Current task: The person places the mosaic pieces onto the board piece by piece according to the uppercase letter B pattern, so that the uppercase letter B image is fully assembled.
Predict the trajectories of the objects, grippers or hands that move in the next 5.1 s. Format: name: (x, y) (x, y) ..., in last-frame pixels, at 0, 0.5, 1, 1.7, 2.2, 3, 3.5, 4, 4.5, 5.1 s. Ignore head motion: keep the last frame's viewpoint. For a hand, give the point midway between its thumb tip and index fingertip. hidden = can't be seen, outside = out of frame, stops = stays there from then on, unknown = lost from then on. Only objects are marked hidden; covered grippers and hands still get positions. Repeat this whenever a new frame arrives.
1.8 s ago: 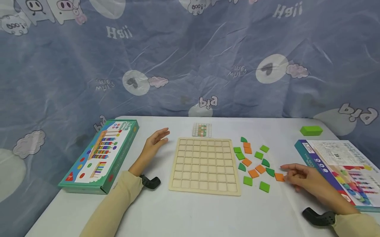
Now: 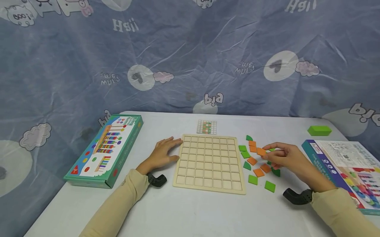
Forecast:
orange square tile: (261, 151) (245, 144) (231, 140) (214, 139) (205, 138) (201, 144) stops
right hand: (268, 153) (251, 144) (236, 140) (220, 139) (211, 138) (208, 144) (207, 144) (209, 143) (226, 139) (245, 138)

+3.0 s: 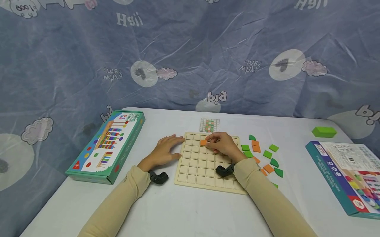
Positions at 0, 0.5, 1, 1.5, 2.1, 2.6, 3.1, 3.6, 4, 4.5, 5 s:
light green square tile: (245, 147) (245, 147) (245, 147) (245, 147) (245, 147) (245, 147) (245, 147) (245, 147) (245, 144) (242, 139) (232, 138)
right hand: (210, 142) (210, 143) (212, 142) (230, 138) (248, 138) (250, 143) (253, 143) (252, 147) (252, 144) (248, 140) (239, 139)

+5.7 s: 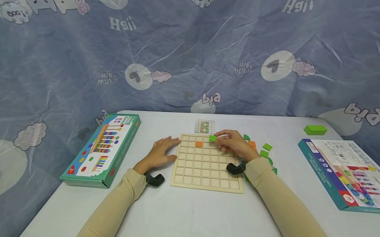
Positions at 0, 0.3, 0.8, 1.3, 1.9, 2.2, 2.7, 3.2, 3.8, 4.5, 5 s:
light green square tile: (213, 138) (210, 139) (206, 143) stops
right hand: (219, 139) (215, 138) (213, 143) (213, 144) (214, 141) (221, 134) (239, 126) (250, 129) (251, 136) stops

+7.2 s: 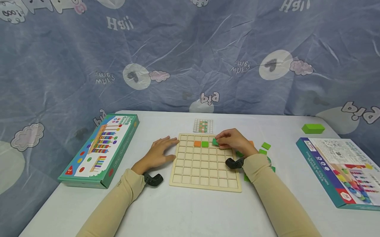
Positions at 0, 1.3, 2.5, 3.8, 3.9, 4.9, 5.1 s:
light green square tile: (266, 145) (266, 145) (266, 145) (264, 145) (264, 145) (259, 141) (257, 139)
right hand: (220, 140) (217, 144) (261, 130) (271, 145) (271, 145) (268, 142) (265, 140)

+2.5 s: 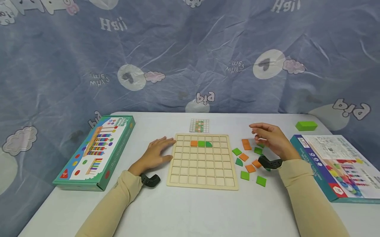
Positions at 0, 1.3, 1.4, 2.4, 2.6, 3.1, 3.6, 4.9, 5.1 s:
light green square tile: (261, 145) (260, 143) (259, 143) (255, 139) (253, 137) (243, 134) (234, 135) (204, 142) (201, 143)
right hand: (256, 128) (266, 143) (266, 143) (263, 140) (260, 138) (250, 135) (241, 136) (211, 142) (208, 143)

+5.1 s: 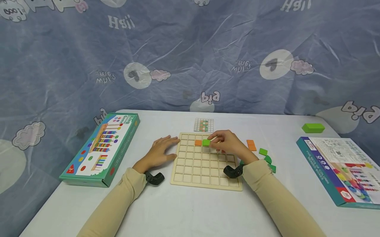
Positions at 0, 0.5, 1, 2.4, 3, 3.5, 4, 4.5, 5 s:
light green square tile: (206, 142) (202, 145) (199, 148) stops
right hand: (213, 143) (209, 146) (206, 148) (212, 138) (240, 124) (255, 127) (259, 134) (259, 139) (259, 140)

